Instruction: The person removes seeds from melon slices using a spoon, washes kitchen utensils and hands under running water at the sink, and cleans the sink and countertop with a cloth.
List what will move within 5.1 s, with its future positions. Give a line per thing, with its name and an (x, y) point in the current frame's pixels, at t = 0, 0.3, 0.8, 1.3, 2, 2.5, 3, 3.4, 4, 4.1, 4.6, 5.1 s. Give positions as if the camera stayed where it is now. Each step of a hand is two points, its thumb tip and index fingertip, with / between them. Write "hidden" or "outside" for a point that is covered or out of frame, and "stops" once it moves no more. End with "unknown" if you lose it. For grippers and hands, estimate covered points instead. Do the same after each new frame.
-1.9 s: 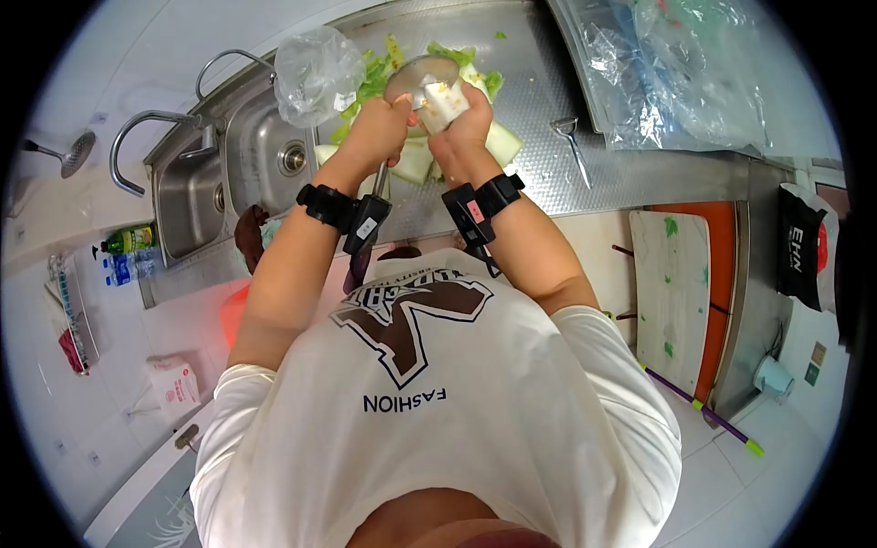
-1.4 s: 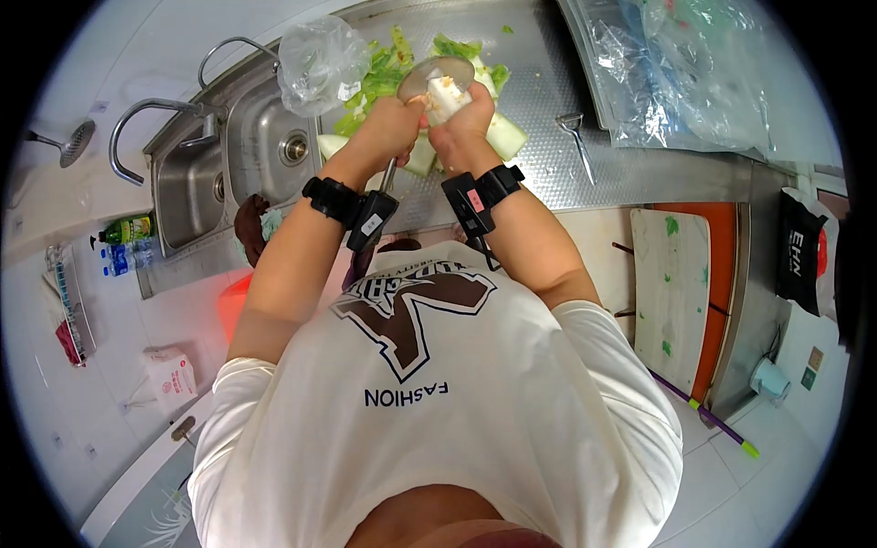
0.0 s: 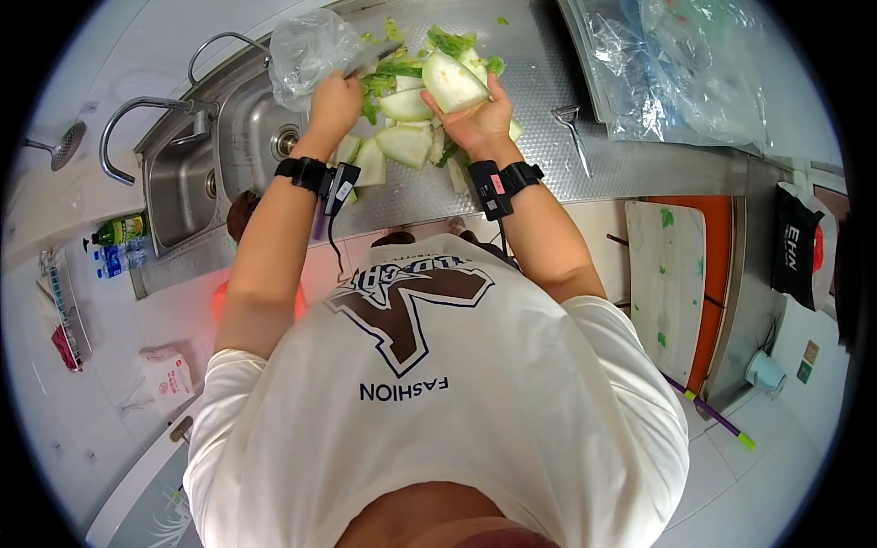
metal ladle with purple handle: (356, 66) (353, 60) (408, 73) (434, 105) (412, 69) (422, 88) (418, 86) (435, 106) (393, 54) (398, 55) (357, 48) (391, 68)
peeled winter melon piece: (454, 84) (453, 80) (440, 85) (446, 73) (452, 80) (456, 86) (455, 88) (452, 74) (432, 81) (428, 83) (461, 85) (450, 85)
left hand: (353, 75)/(353, 88) (351, 73)/(349, 83) (400, 81)/(392, 87) (441, 118)/(426, 136) (405, 74)/(399, 83) (421, 101)/(414, 126) (415, 98)/(407, 111) (435, 119)/(432, 143) (409, 74)/(399, 84) (415, 75)/(402, 86) (366, 64)/(367, 56) (379, 79)/(376, 69)
right hand: (492, 73)/(460, 65) (482, 73)/(455, 64) (461, 67)/(440, 61) (480, 70)/(451, 66) (476, 60)/(452, 55) (479, 68)/(462, 61) (476, 71)/(455, 65) (482, 69)/(455, 67) (455, 77)/(433, 64) (466, 66)/(433, 60) (487, 76)/(457, 62) (471, 74)/(450, 62)

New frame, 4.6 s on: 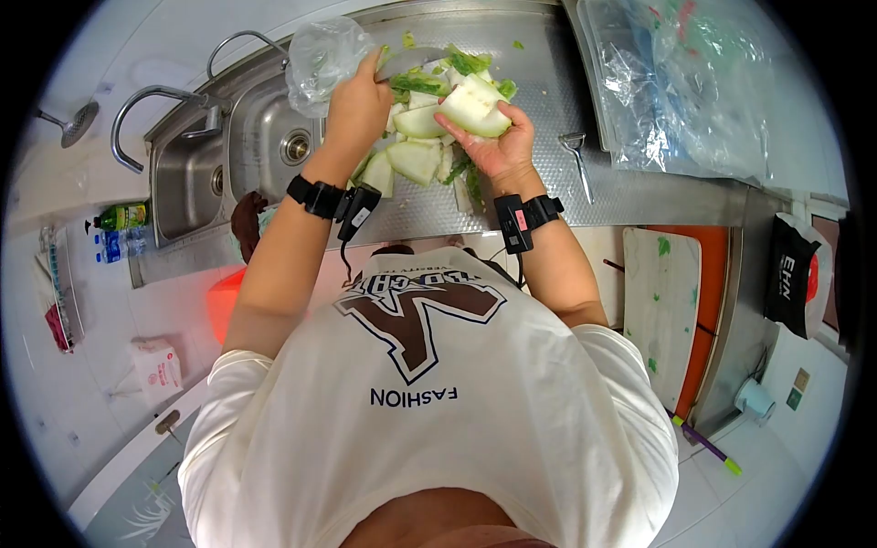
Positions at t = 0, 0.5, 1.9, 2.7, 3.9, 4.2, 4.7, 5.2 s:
metal ladle with purple handle: (380, 62) (410, 85) (440, 98) (429, 87) (436, 98) (439, 101) (432, 91) (436, 97)
peeled winter melon piece: (476, 107) (465, 106) (465, 115) (467, 109) (463, 121) (471, 116) stops
left hand: (387, 79)/(387, 70) (398, 95)/(395, 84) (426, 109)/(428, 99) (416, 95)/(413, 84) (419, 107)/(425, 94) (431, 107)/(428, 109) (422, 97)/(417, 94) (424, 109)/(421, 107)
right hand: (502, 100)/(474, 84) (487, 98)/(467, 84) (493, 94)/(466, 86) (502, 93)/(470, 83) (483, 100)/(458, 92) (487, 104)/(471, 87) (491, 102)/(480, 81) (496, 97)/(477, 83)

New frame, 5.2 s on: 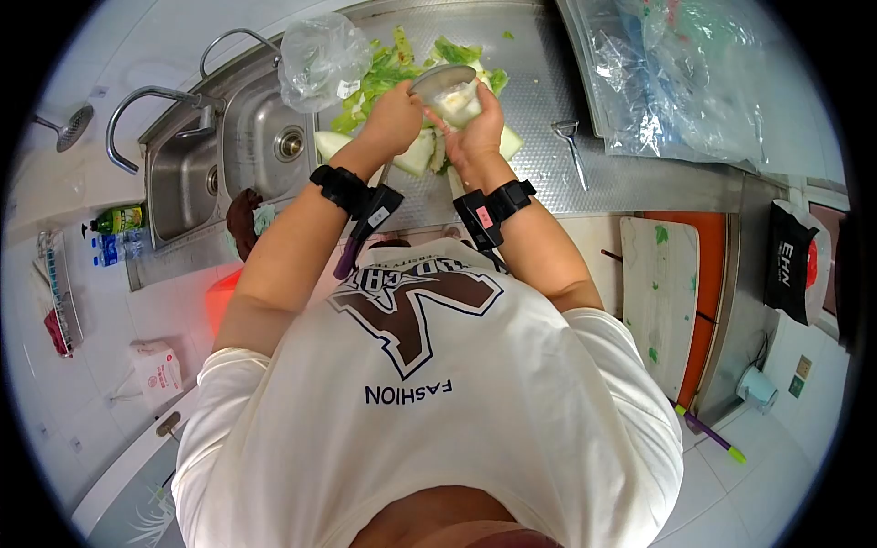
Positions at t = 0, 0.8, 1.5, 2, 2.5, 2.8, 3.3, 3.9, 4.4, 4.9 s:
metal ladle with purple handle: (426, 86) (424, 77) (426, 89) (427, 88) (417, 85) (421, 88) (422, 92) (377, 56) (437, 81) (417, 72)
peeled winter melon piece: (459, 103) (465, 87) (471, 88) (459, 100) (457, 91) (464, 90) (462, 97) (475, 96) (464, 93) (483, 74)
left hand: (414, 98)/(411, 97) (410, 87)/(411, 87) (430, 99)/(422, 115) (425, 98)/(424, 109) (425, 96)/(414, 107) (427, 103)/(430, 116) (433, 107)/(410, 121) (373, 63)/(369, 64) (427, 88)/(423, 83) (431, 78)/(424, 83)
right hand: (486, 84)/(467, 71) (491, 74)/(475, 58) (485, 78)/(476, 62) (476, 78)/(453, 71) (446, 93)/(454, 65) (449, 96)/(459, 62) (448, 104)/(445, 73) (515, 83)/(472, 77) (469, 93)/(459, 76) (515, 73)/(486, 59)

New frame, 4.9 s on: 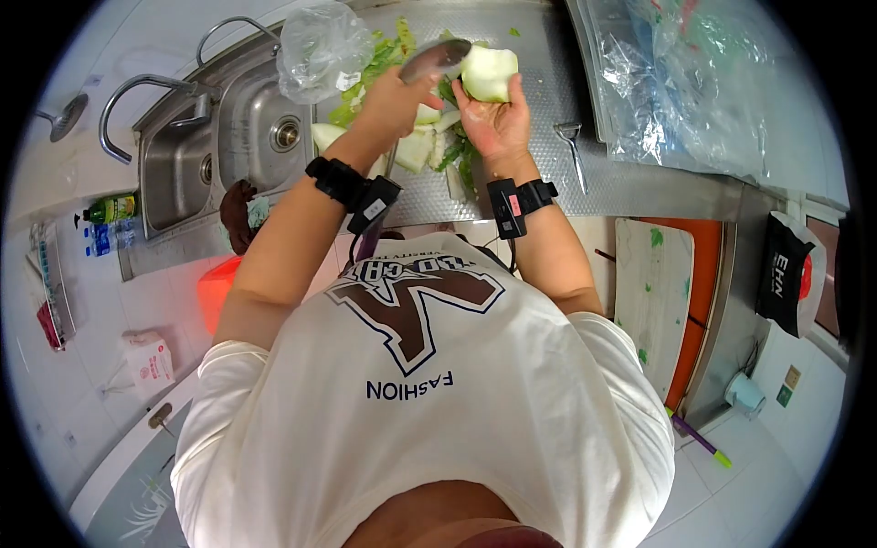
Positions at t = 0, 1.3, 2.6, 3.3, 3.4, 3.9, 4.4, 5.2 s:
metal ladle with purple handle: (421, 68) (388, 58) (436, 80) (430, 67) (427, 66) (430, 79) (423, 57) (432, 77)
peeled winter melon piece: (489, 74) (482, 93) (485, 96) (479, 85) (476, 87) stops
left hand: (436, 76)/(427, 80) (390, 64)/(398, 72) (425, 90)/(420, 86) (416, 79)/(411, 76) (415, 78)/(411, 71) (415, 89)/(412, 84) (408, 69)/(403, 70) (419, 90)/(419, 90)
right hand: (522, 74)/(493, 59) (504, 86)/(471, 73) (528, 81)/(490, 64) (521, 73)/(489, 57) (515, 73)/(489, 57) (503, 68)/(481, 55) (517, 73)/(485, 60) (507, 71)/(485, 63)

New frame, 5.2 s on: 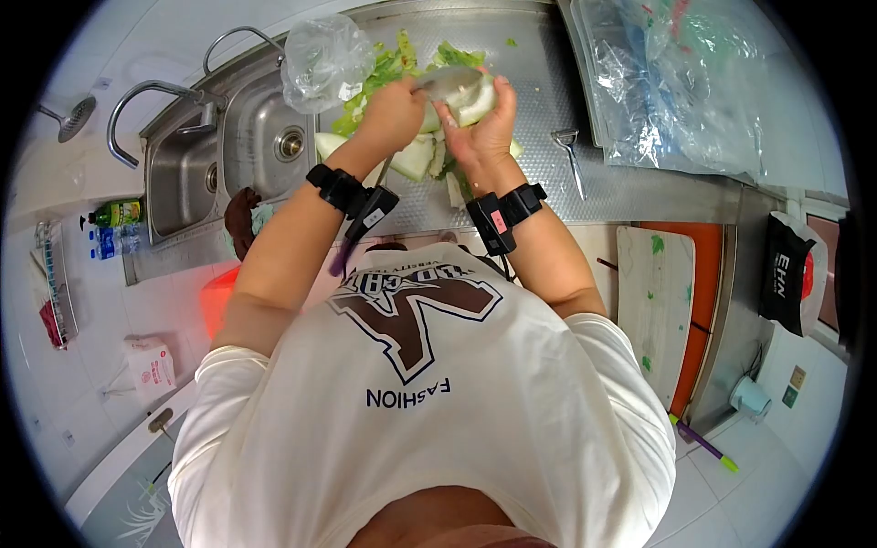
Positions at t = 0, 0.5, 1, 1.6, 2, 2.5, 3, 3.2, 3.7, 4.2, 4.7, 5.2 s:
metal ladle with purple handle: (430, 85) (429, 83) (419, 72) (427, 77) (413, 70) (415, 74) (431, 100) (417, 82) (433, 103) (410, 83) (395, 93) (345, 109)
peeled winter melon piece: (470, 99) (469, 96) (469, 98) (471, 94) (470, 94) (466, 94) (465, 103) (466, 95) (452, 86) (446, 92) (443, 88) (437, 91)
left hand: (418, 98)/(418, 99) (419, 92)/(414, 89) (410, 87)/(404, 90) (414, 89)/(411, 87) (403, 82)/(401, 82) (405, 89)/(403, 91) (419, 109)/(415, 109) (410, 95)/(404, 97) (424, 114)/(421, 109) (409, 95)/(404, 88) (386, 101)/(385, 108) (349, 115)/(351, 129)
right hand: (501, 77)/(481, 70) (503, 74)/(476, 63) (505, 81)/(477, 68) (508, 77)/(477, 62) (507, 78)/(479, 68) (497, 77)/(474, 65) (496, 84)/(464, 71) (500, 76)/(471, 61) (489, 76)/(455, 70) (473, 72)/(441, 68) (460, 73)/(439, 75) (482, 91)/(476, 92)

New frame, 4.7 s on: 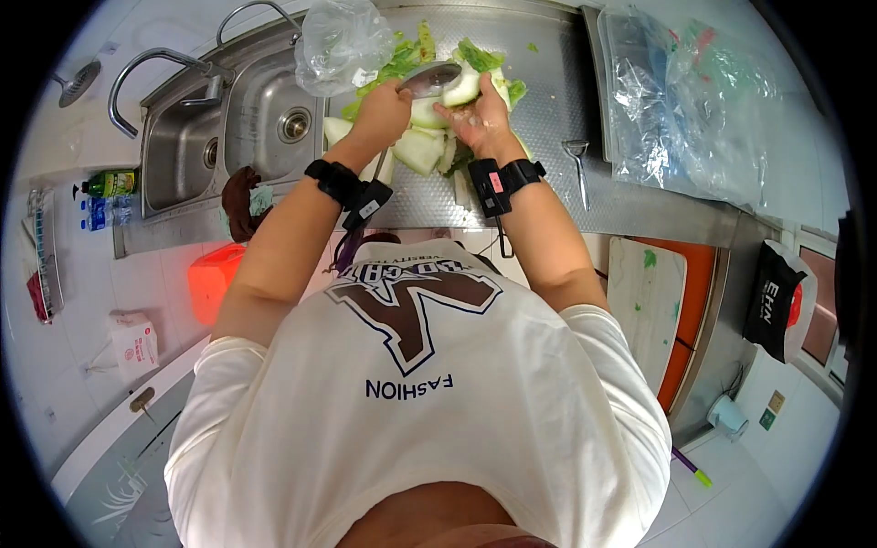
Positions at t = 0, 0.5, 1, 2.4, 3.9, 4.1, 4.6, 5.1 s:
metal ladle with purple handle: (417, 85) (362, 96) (298, 128) (151, 201) (171, 149) (175, 148) (184, 172) (162, 193)
chrome faucet lever: (201, 103) (201, 103) (201, 103) (201, 103) (177, 117) (169, 127) stops
left hand: (407, 92)/(404, 99) (366, 102)/(367, 117) (298, 110)/(299, 121) (153, 190)/(154, 190) (172, 141)/(176, 138) (175, 140)/(178, 137) (184, 165)/(190, 158) (161, 186)/(167, 177)
right hand: (483, 73)/(461, 72) (503, 94)/(497, 93) (490, 103)/(483, 98) (187, 137)/(193, 132) (177, 119)/(200, 104) (171, 122)/(194, 108) (177, 130)/(184, 131) (200, 150)/(207, 143)

